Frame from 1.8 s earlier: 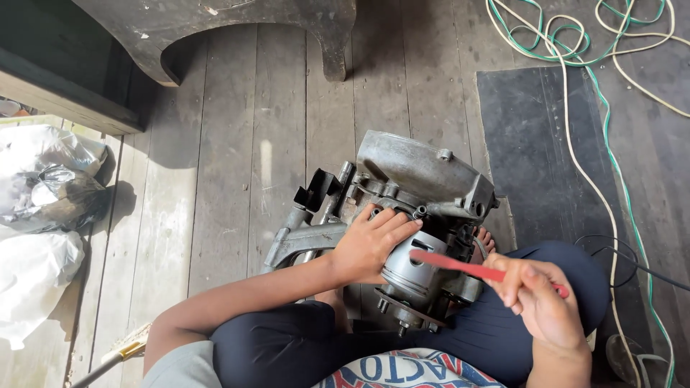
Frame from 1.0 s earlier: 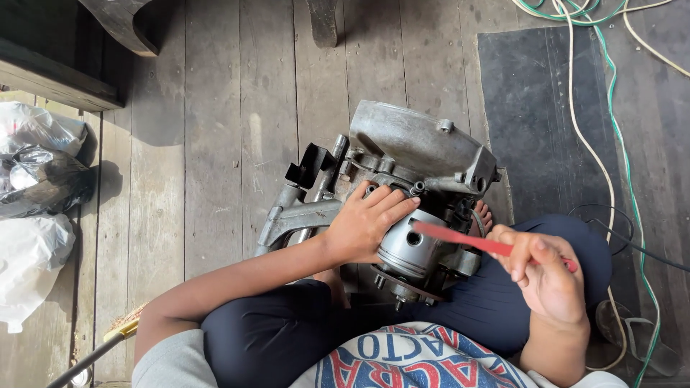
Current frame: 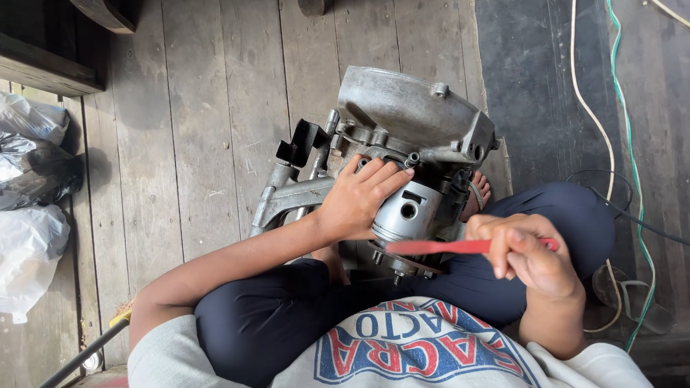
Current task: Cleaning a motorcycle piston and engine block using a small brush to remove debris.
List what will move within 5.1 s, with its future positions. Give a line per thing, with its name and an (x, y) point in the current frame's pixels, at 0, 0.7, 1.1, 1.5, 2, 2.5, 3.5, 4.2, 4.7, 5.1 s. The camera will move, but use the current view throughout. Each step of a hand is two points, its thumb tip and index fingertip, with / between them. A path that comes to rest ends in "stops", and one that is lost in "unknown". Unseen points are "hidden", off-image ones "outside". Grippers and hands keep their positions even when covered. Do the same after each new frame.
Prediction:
small red brush: (470, 247) (490, 219) (487, 227) (487, 226) (469, 243) (473, 235) (483, 226) (487, 222) (486, 221) (480, 219)
left hand: (399, 222)/(410, 169) (397, 214)/(406, 171) (399, 218)/(407, 170) (399, 215)/(408, 170) (399, 215)/(408, 169) (403, 219)/(408, 168) (398, 214)/(407, 168) (397, 212)/(407, 169) (398, 210)/(407, 168) (407, 240)/(409, 163)
right hand: (513, 233)/(505, 275) (541, 207)/(528, 247) (535, 212)/(520, 258) (536, 214)/(519, 259) (512, 231)/(505, 273) (519, 221)/(507, 263) (532, 215)/(517, 259) (535, 209)/(519, 254) (536, 209)/(518, 253) (527, 207)/(512, 247)

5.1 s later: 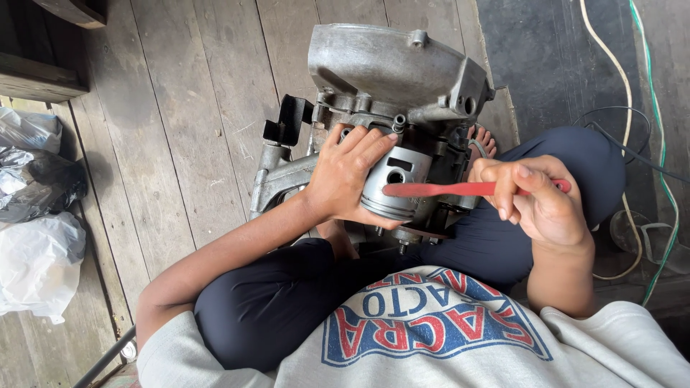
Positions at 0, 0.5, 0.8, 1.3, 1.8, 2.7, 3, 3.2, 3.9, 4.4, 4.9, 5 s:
silver metal piston: (396, 183) (388, 170) (392, 255) outside outside outside outside outside (402, 375) (407, 367) stops
small red brush: (474, 189) (476, 209) (506, 248) outside outside outside (476, 381) (489, 378) (466, 376) (478, 356) (480, 348) (456, 366)
left hand: (402, 217)/(395, 136) (394, 212)/(381, 129) unknown
right hand: (523, 170)/(510, 214) (531, 186)/(524, 230) (599, 247)/(586, 293) outside outside outside outside/(491, 386) outside (488, 387)/(478, 386) (493, 374)/(484, 352) (498, 366)/(487, 347) (479, 377)/(469, 356)

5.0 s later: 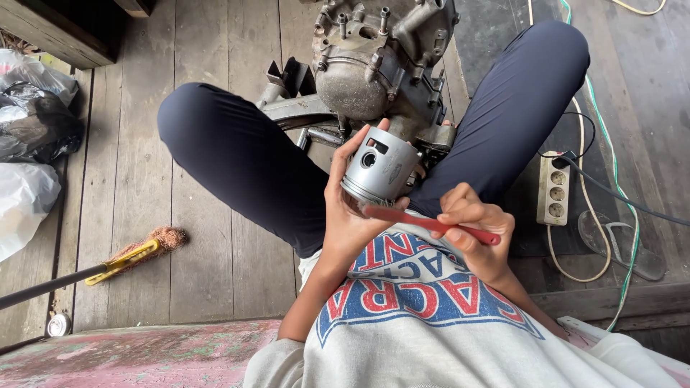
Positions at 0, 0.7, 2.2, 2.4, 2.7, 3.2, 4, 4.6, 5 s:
silver metal piston: (379, 167) (382, 163) (381, 149) (371, 149) (363, 144) (376, 139) stops
small red brush: (430, 224) (437, 205) (419, 179) (413, 178) (406, 177) (414, 162) (420, 162) (405, 170) (404, 167)
left hand: (409, 201)/(366, 128) (414, 198)/(369, 125) (403, 178)/(374, 117) (388, 169)/(366, 128) (379, 160)/(358, 128) (394, 157)/(366, 118) (400, 157)/(374, 111) stops
right hand: (452, 225)/(443, 217) (456, 212)/(447, 202) (431, 187)/(425, 176) (420, 184)/(416, 176) (415, 182)/(408, 179) (435, 176)/(430, 162) (427, 174)/(426, 166) (413, 183)/(412, 171) (415, 181)/(413, 170)

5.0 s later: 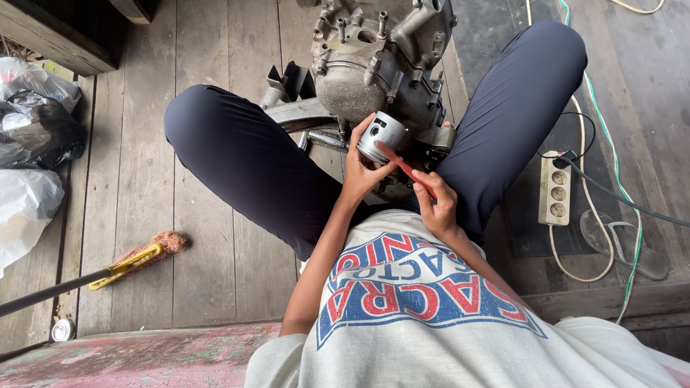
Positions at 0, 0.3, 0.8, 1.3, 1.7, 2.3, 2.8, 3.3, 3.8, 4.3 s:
small red brush: (406, 169) (406, 170) (411, 166) (412, 163) (413, 162) (409, 165) (417, 148) (423, 99) (424, 112) (427, 114)
right hand: (417, 183)/(415, 172) (414, 185)/(414, 173) (417, 182)/(417, 170) (419, 178)/(417, 167) (417, 173)/(417, 162) (413, 176)/(413, 165) (425, 166)/(429, 156) (435, 86)/(433, 74) (441, 99)/(449, 91) (442, 99)/(453, 93)

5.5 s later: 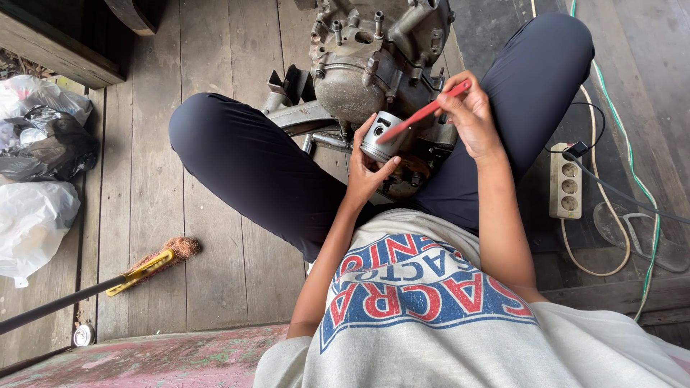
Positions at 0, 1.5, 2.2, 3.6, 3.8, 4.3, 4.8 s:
small red brush: (424, 112) (422, 114) (415, 122) (420, 117) (417, 122) stops
right hand: (437, 96)/(445, 91) (433, 101)/(440, 94) (428, 104)/(434, 97) (434, 105)/(440, 97) (430, 110)/(436, 100) stops

